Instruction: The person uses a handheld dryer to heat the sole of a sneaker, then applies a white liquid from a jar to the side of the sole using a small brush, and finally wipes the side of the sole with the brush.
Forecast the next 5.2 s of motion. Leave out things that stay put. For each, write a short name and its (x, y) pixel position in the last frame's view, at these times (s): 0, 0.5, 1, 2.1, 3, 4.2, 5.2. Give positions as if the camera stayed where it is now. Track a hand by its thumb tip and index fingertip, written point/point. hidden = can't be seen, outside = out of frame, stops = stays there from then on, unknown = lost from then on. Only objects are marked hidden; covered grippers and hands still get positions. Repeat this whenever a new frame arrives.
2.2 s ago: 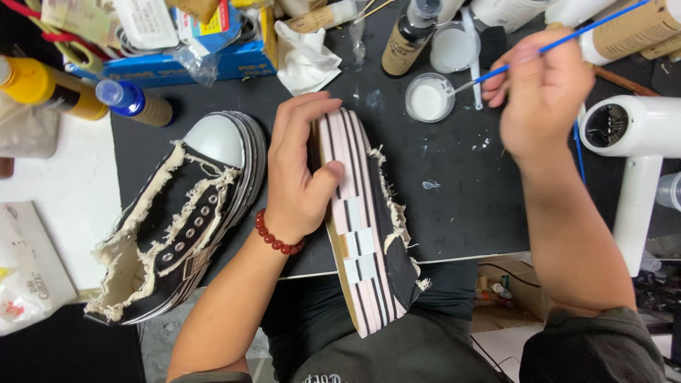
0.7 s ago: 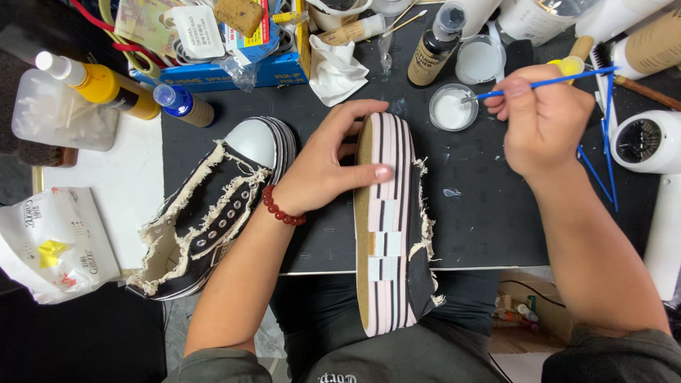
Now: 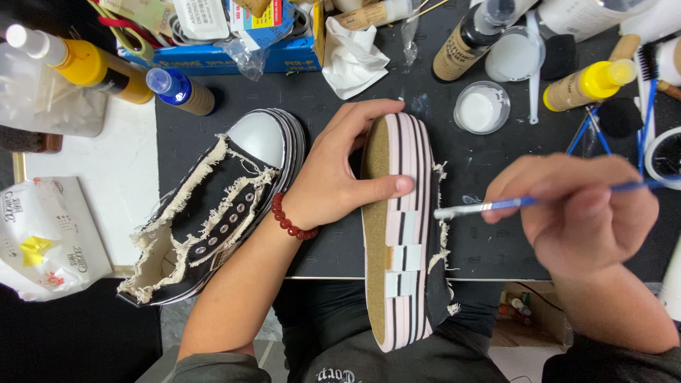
black frayed sneaker with pink striped sole: (404, 231) (392, 204) (391, 196) (392, 194) (393, 197) hidden (391, 197)
blue-handled flat paintbrush: (553, 198) (463, 239) (441, 250) (439, 251) (438, 251) (443, 279) (442, 273)
left hand: (409, 186)/(399, 106) (410, 177)/(387, 98) (407, 171)/(385, 97) stops
right hand: (601, 207)/(554, 193) (477, 271)/(474, 232) (449, 274)/(450, 252) (441, 273)/(442, 254) (442, 270)/(448, 251) (444, 277)/(451, 266) (444, 271)/(449, 264)

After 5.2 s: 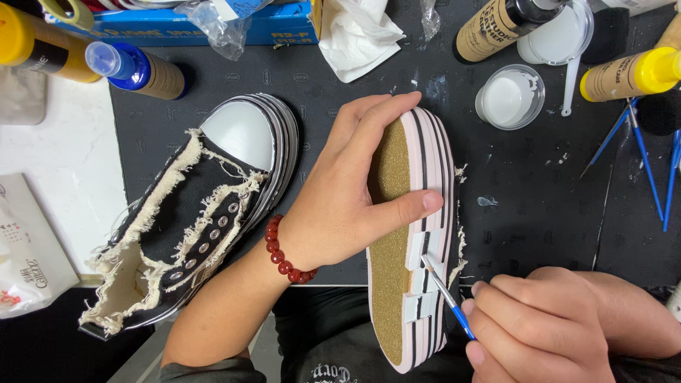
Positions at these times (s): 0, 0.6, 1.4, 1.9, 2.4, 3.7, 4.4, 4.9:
blue-handled flat paintbrush: (469, 334) (461, 313) (466, 316) (465, 342) (454, 332) (467, 343) (454, 313) (451, 317)
right hand: (473, 334)/(478, 322) (463, 342)/(466, 313) (468, 333)/(473, 315) (467, 341)/(473, 322) (452, 337)/(465, 325) (469, 345)/(473, 326) (450, 336)/(459, 313) (443, 346)/(456, 317)

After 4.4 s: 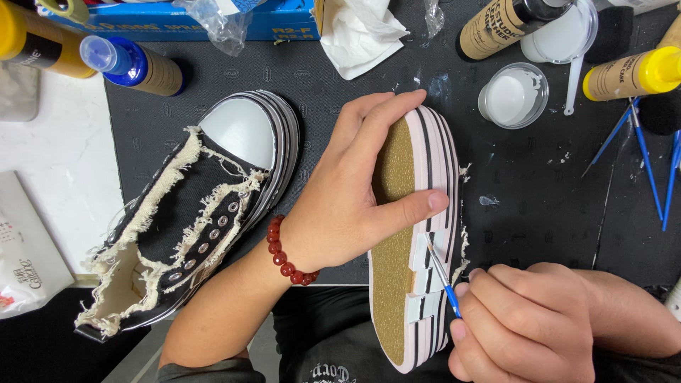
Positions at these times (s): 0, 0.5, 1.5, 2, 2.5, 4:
blue-handled flat paintbrush: (458, 314) (454, 319) (447, 337) (455, 336) (470, 352) (474, 332)
right hand: (454, 338)/(463, 315) (447, 348)/(459, 318) (442, 350)/(459, 323) (450, 355)/(465, 323) (470, 362)/(476, 328) (482, 360)/(490, 328)

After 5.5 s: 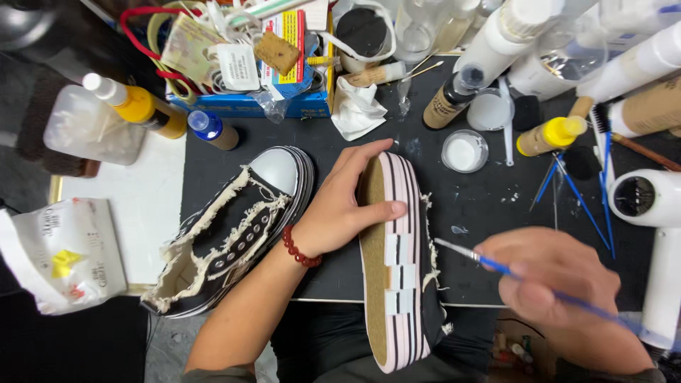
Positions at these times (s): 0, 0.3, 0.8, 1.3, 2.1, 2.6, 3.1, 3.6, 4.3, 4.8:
black frayed sneaker with pink striped sole: (398, 261) (400, 276) (417, 252) (474, 244) (459, 236) stops
blue-handled flat paintbrush: (548, 289) (600, 273) (623, 267) (680, 243) (611, 344) (545, 351) (509, 346) (506, 349) (496, 365) (500, 371)
left hand: (401, 213)/(388, 143) (395, 229)/(382, 161) (372, 212)/(339, 131) (392, 296)/(317, 228) (391, 307)/(369, 253) (397, 306)/(372, 254) (402, 304)/(375, 255) stops
right hand: (520, 287)/(519, 258) (592, 273)/(557, 244) (649, 289)/(612, 262) (656, 265)/outside (610, 349)/(623, 321) (546, 358)/(550, 338) (504, 352)/(518, 344) (503, 372)/(513, 349) outside/(503, 367) outside/(505, 371)

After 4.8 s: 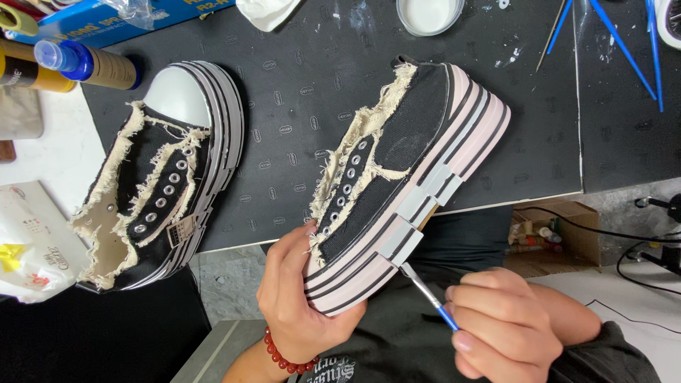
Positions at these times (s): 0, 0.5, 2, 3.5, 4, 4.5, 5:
blue-handled flat paintbrush: (454, 327) (508, 319) (449, 305) (443, 307) (446, 307) (538, 277) (506, 266)
left hand: (359, 275)/(310, 228) (359, 277)/(303, 225) (356, 279)/(302, 223) (358, 279)/(303, 222) (361, 276)/(302, 223) (351, 276)/(303, 224) (339, 275)/(312, 231)
right hand: (457, 352)/(462, 326) (510, 333)/(509, 307) (451, 327)/(459, 291) (451, 326)/(456, 303) (445, 313)/(456, 304) (561, 303)/(544, 259) (512, 279)/(499, 243)

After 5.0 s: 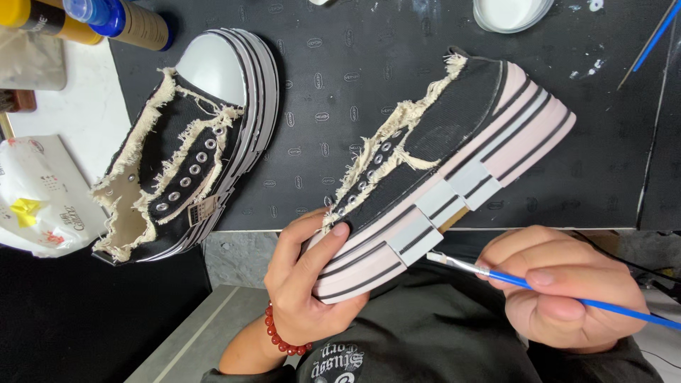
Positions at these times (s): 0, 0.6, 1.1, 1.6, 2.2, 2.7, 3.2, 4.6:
black frayed sneaker with pink striped sole: (436, 179) (437, 178) (428, 171) (425, 175) (417, 174) stops
blue-handled flat paintbrush: (555, 292) (542, 281) outside outside outside (555, 246) (535, 249) (533, 263)
left hand: (362, 273)/(341, 225) (379, 271)/(349, 230) (348, 253)/(336, 205) (347, 253)/(340, 206) (345, 252)/(337, 205) (345, 255)/(339, 206) stops
right hand: (564, 307)/(548, 265) (555, 291)/(527, 263) outside outside outside (561, 247)/(526, 232) (513, 242)/(491, 232) (514, 259)/(492, 246)

